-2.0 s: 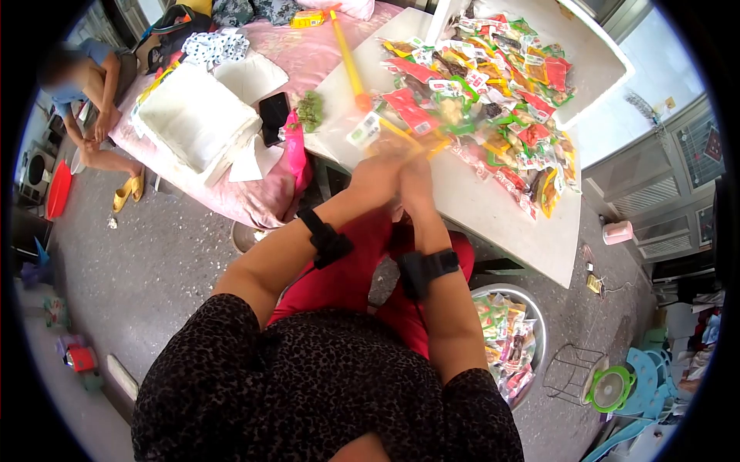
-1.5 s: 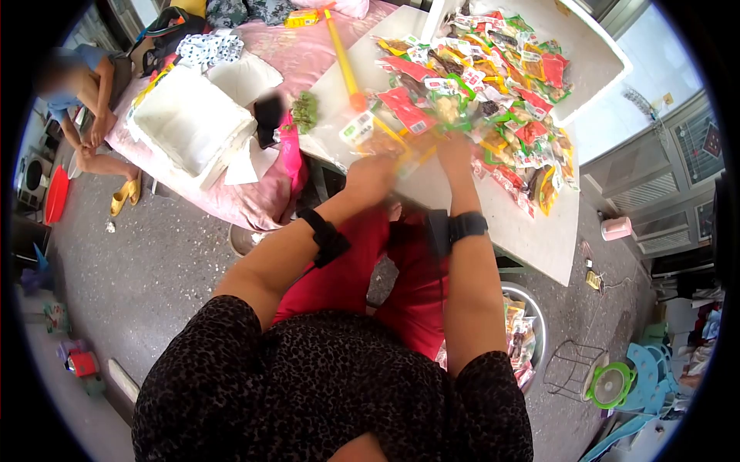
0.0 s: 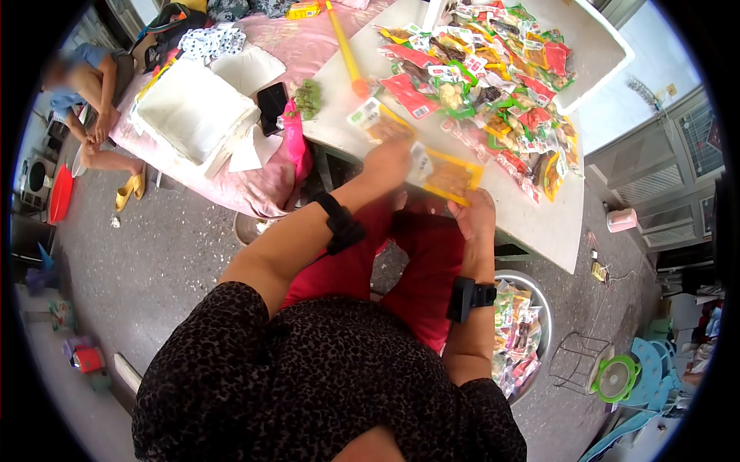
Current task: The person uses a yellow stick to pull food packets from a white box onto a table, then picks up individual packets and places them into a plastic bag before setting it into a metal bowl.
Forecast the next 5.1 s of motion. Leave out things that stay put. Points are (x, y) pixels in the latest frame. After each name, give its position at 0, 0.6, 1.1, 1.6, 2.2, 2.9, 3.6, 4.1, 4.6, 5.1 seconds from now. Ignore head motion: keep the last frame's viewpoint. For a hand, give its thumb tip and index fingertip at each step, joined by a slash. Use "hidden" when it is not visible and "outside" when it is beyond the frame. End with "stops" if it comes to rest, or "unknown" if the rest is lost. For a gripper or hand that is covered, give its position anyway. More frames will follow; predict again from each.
yellow food packet: (445, 174) (378, 141) (368, 138) (369, 128) (366, 131) (366, 137) stops
yellow food packet: (548, 174) (548, 174) (548, 174) (550, 168) (548, 168) (563, 178) (443, 212) (420, 208) (419, 206) (427, 206)
clear plastic bag: (372, 134) (378, 131) (383, 132) (386, 128) (384, 130) (388, 133) (381, 136) stops
left hand: (406, 152)/(407, 149) (413, 162)/(411, 159) (401, 169)/(402, 162) (399, 151)/(403, 145) (391, 158)/(393, 153) (404, 170)/(406, 155) (435, 219)/(444, 198) (423, 197)/(434, 187) (420, 194)/(427, 181) (422, 195)/(428, 182)
right hand: (470, 189)/(468, 185) (418, 159)/(412, 159) (403, 180)/(399, 179) (536, 182)/(554, 171) (536, 186)/(549, 182) (568, 195)/(566, 186) (463, 218)/(457, 207) (447, 224)/(442, 214) (450, 231)/(462, 215) (450, 216)/(448, 208)

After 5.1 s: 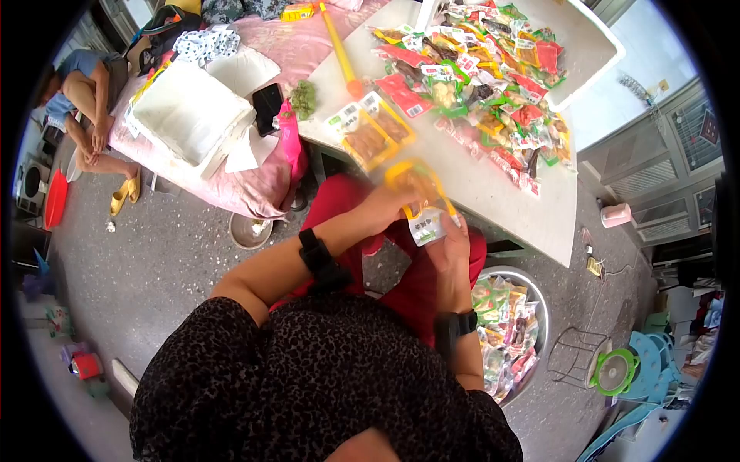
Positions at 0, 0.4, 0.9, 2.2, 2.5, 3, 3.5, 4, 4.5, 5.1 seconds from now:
yellow food packet: (423, 201) (440, 192) (436, 189) (388, 145) (379, 134) hidden hidden hidden hidden hidden
clear plastic bag: (377, 133) (376, 134) (379, 135) (379, 140) (374, 137) (396, 148) (414, 206) (507, 266) (514, 341) (505, 371)
left hand: (418, 191)/(424, 179) (398, 178)/(395, 162) (392, 168)/(388, 166) (396, 183)/(395, 180) (394, 190)/(399, 176) (382, 151)/(391, 143) (408, 180)/(418, 179) (368, 197)/(372, 190) (349, 200)/(353, 190) (351, 200)/(355, 191)
right hand: (446, 212)/(444, 204) (460, 202)/(461, 195) (455, 198)/(456, 192) (412, 169)/(417, 173) (413, 164)/(413, 165) (442, 174)/(443, 170) (442, 217)/(448, 198) (528, 279)/(528, 276) (529, 344)/(527, 347) (511, 387)/(512, 388)

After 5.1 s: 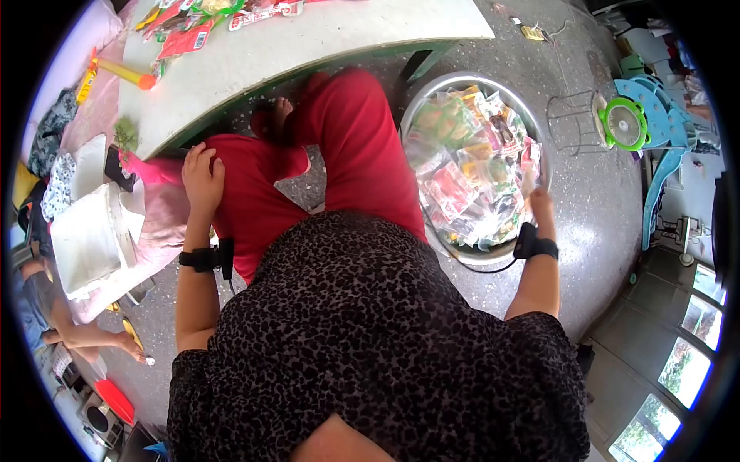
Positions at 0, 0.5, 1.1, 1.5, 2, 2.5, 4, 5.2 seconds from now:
clear plastic bag: hidden hidden hidden hidden (95, 247) (86, 239) (201, 208) (179, 97)
left hand: (217, 160)/(212, 150) (215, 164)/(208, 154) (110, 221)/(103, 218) (109, 227)/(111, 229) (104, 233)/(107, 231) (87, 239)/(90, 237) (192, 214)/(191, 217) (219, 91)/(215, 89)
right hand: (532, 191)/(534, 191) (479, 135)/(478, 137) (353, 88)/(356, 73) (355, 88)/(358, 73) (360, 87)/(362, 73) (356, 89)/(358, 74) (209, 183)/(208, 192) (285, 17)/(290, 5)

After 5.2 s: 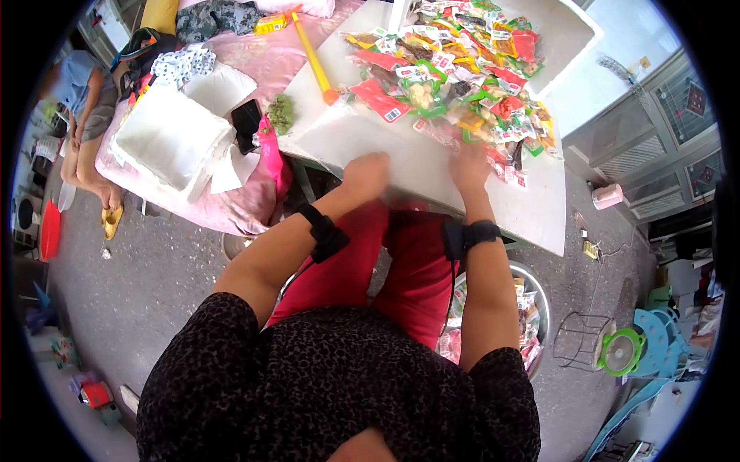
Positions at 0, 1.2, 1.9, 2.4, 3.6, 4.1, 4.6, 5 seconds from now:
clear plastic bag: (354, 143) (363, 154) (377, 154) (372, 149) (363, 155) (350, 154) (344, 153) (345, 146)
red food packet: (443, 134) (423, 185) (389, 155) (373, 140) (370, 140) (361, 136) stops
red food packet: (504, 166) (504, 166) (504, 166) (491, 155) (424, 197) (377, 165) (340, 156) (335, 146)
left hand: (383, 170)/(381, 166) (390, 164)/(390, 163) (399, 174)/(408, 166) (391, 176)/(394, 171) (397, 171)/(402, 160) (397, 176)/(398, 169) (395, 180)/(396, 171) (393, 166)/(392, 159)
right hand: (455, 156)/(464, 149) (450, 177)/(446, 179) (421, 172)/(423, 164) (487, 165)/(488, 155) (438, 182)/(434, 185) (408, 161)/(403, 159) (394, 167)/(392, 163) (404, 163)/(401, 161)

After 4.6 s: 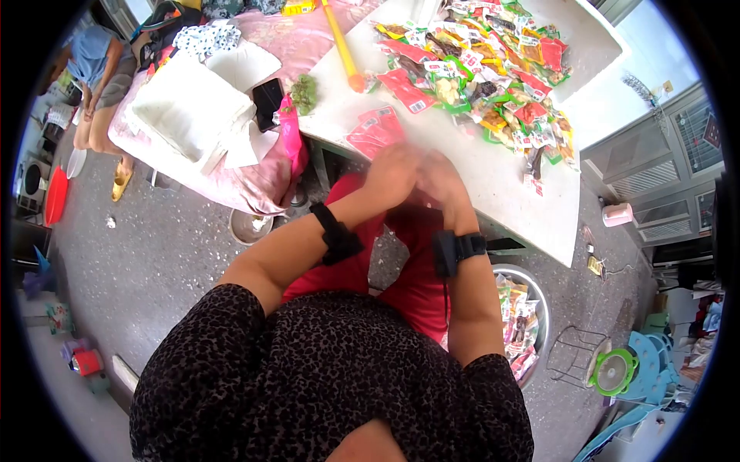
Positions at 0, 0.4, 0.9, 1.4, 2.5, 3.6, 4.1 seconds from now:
clear plastic bag: (375, 135) (376, 128) (395, 141) (395, 141) (375, 143) (372, 140) (370, 137)
red food packet: (369, 139) (367, 127) (392, 135) (392, 135) (356, 127) stops
red food packet: (406, 91) (406, 91) (403, 84) (420, 92) (446, 192) (429, 189) (421, 177)
left hand: (416, 171)/(418, 162) (415, 157)/(415, 149) (415, 107)/(419, 96) (414, 68)/(413, 66) (391, 172)/(393, 149) (389, 171)/(393, 161) (389, 169)/(396, 160)
right hand: (416, 158)/(414, 154) (426, 156)/(424, 153) (443, 163)/(443, 159) (461, 160)/(464, 152) (468, 207)/(461, 199) (453, 204)/(445, 197) (433, 191)/(425, 182)

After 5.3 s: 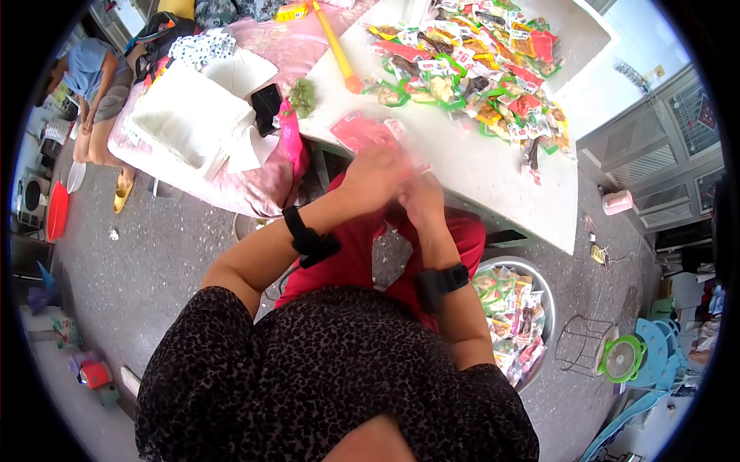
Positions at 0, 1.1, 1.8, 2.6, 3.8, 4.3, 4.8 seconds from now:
clear plastic bag: (370, 139) (381, 132) (423, 180) (497, 253) (525, 307) hidden hidden
left hand: (397, 176)/(401, 170) (379, 149)/(381, 143) (403, 149)/(409, 151) (402, 189)/(406, 186) (368, 205)/(373, 194) (362, 206)/(364, 195) (344, 192)/(346, 175)
right hand: (412, 169)/(406, 167) (443, 163)/(451, 152) (454, 182)/(453, 176) (492, 248)/(495, 245) (545, 295)/(544, 295) (490, 228)/(492, 223) (452, 224)/(456, 216)

